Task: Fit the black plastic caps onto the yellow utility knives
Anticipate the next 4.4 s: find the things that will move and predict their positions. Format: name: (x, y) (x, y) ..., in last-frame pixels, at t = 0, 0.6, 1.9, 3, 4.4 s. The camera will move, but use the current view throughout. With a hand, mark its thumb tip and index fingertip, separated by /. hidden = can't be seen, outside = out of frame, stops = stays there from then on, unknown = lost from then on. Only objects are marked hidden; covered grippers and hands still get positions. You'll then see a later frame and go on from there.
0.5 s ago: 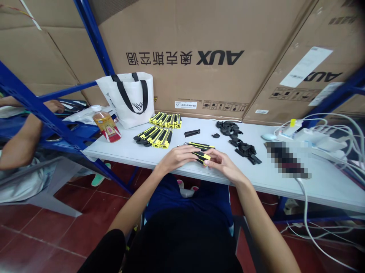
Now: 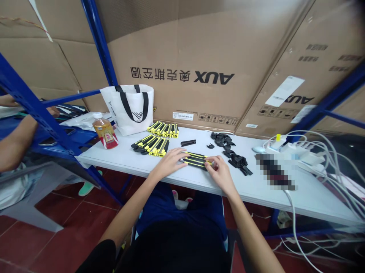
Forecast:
left hand: (188, 165)/(190, 156) (188, 163)/(188, 158) (186, 167)/(189, 147) (190, 165)/(188, 152) (188, 165)/(184, 155)
right hand: (205, 162)/(204, 160) (198, 167)/(201, 153) (209, 160)/(209, 146) (195, 168)/(198, 151) (201, 170)/(205, 154)

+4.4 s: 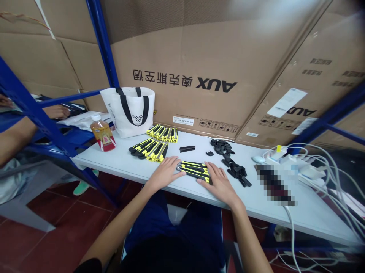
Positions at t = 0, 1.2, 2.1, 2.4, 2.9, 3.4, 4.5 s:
pair of yellow and black utility knives: (193, 165) (193, 165) (193, 165) (193, 165) (193, 165) (194, 165) (180, 152)
black plastic cap: (209, 153) (209, 153) (209, 153) (209, 153) (211, 164) (213, 165) (205, 162)
left hand: (186, 173)/(182, 162) (186, 173)/(183, 162) (186, 173)/(183, 162) (185, 173)/(182, 162) (186, 173)/(183, 161) (183, 163)/(186, 158) (176, 153)/(171, 151)
right hand: (199, 179)/(204, 163) (200, 179)/(204, 162) (200, 180)/(204, 164) (213, 163)/(208, 154) (213, 168)/(211, 161) (214, 168)/(212, 165) (206, 165)/(208, 160)

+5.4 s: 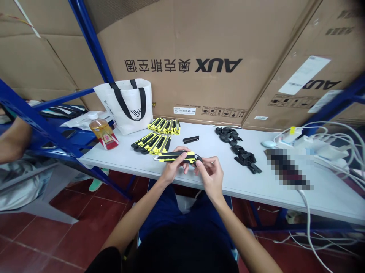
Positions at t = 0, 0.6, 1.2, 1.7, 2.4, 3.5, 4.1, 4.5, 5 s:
pair of yellow and black utility knives: (176, 157) (174, 156) (173, 159) (173, 159) (177, 156) (180, 159) (188, 154) (201, 150) (197, 151)
black plastic cap: (198, 159) (198, 161) (198, 162) (197, 162) (199, 160) (201, 161) (208, 154) (216, 153) (210, 156)
left hand: (186, 153)/(189, 152) (187, 154)/(190, 155) (186, 156)/(189, 158) (187, 156)/(189, 158) (188, 152)/(188, 153) (192, 154)/(190, 163) (194, 154)/(190, 166) (194, 161)/(192, 157) (191, 168)/(189, 161)
right hand: (198, 162)/(203, 163) (197, 164)/(202, 165) (196, 165)/(200, 166) (195, 166)/(201, 168) (194, 166)/(197, 155) (198, 166)/(195, 154) (208, 159)/(205, 150) (214, 154)/(215, 152) (206, 161)/(204, 161)

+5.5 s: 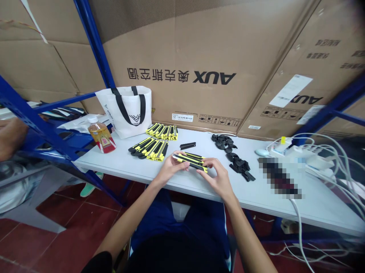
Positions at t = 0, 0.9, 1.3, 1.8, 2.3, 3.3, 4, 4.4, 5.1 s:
pair of yellow and black utility knives: (190, 162) (175, 166) (176, 165) (176, 165) (174, 162) stops
black plastic cap: hidden hidden (214, 149) (214, 163) (211, 161) (199, 163) (198, 164) stops
left hand: (192, 164)/(189, 158) (195, 168)/(195, 165) (196, 169)/(196, 165) (197, 170)/(197, 165) (191, 161)/(193, 159) (192, 164)/(195, 163) (189, 162)/(193, 160) (187, 159)/(192, 159) (188, 161)/(190, 160)
right hand: (198, 171)/(202, 167) (218, 155)/(219, 157) (218, 157)/(215, 150) (213, 165)/(213, 163) (209, 163)/(211, 155) (197, 165)/(195, 162) (195, 166)/(197, 172) (195, 166)/(196, 172) (195, 167)/(196, 180)

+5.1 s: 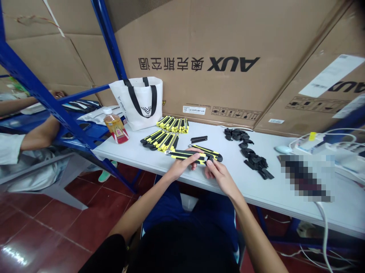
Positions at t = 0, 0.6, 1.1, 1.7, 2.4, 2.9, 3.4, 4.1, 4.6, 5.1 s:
black plastic cap: (209, 159) (208, 160) (207, 160) (209, 160) (210, 168) (214, 169) (212, 168) (211, 167) (213, 162) (212, 161)
left hand: (201, 154)/(203, 153) (201, 156)/(202, 155) (199, 153)/(202, 155) (197, 151)/(194, 163) (198, 156)/(198, 172) (199, 159)/(199, 180) (198, 157)/(203, 179) (198, 157)/(198, 178) (202, 154)/(199, 173) (203, 157)/(197, 176)
right hand: (207, 161)/(208, 174) (205, 162)/(203, 166) (204, 162)/(207, 173) (212, 159)/(206, 173) (213, 167)/(201, 165) (218, 165)/(191, 169) (216, 167)/(193, 178) (215, 166)/(197, 160) (208, 165)/(204, 167) (207, 163)/(204, 166)

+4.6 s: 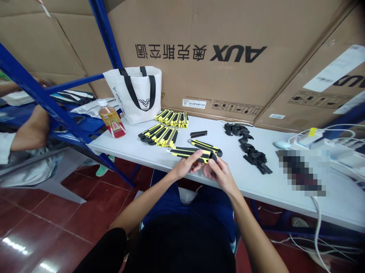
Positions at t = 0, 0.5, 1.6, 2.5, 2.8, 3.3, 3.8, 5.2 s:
pair of yellow and black utility knives: (189, 154) (188, 155) (187, 151) (187, 152) (187, 153) (186, 153) (186, 151) (201, 155)
left hand: (202, 149)/(199, 168) (204, 152)/(197, 171) (200, 147)/(200, 161) (197, 147)/(199, 158) (197, 148)/(200, 162) (198, 149)/(198, 165) (197, 147)/(199, 161) (198, 159)/(197, 142)
right hand: (209, 160)/(204, 162) (207, 158)/(203, 161) (208, 159)/(201, 157) (203, 162)/(204, 150) (205, 162)/(204, 150) (205, 162)/(202, 151) (201, 161)/(202, 148) (209, 163)/(213, 144)

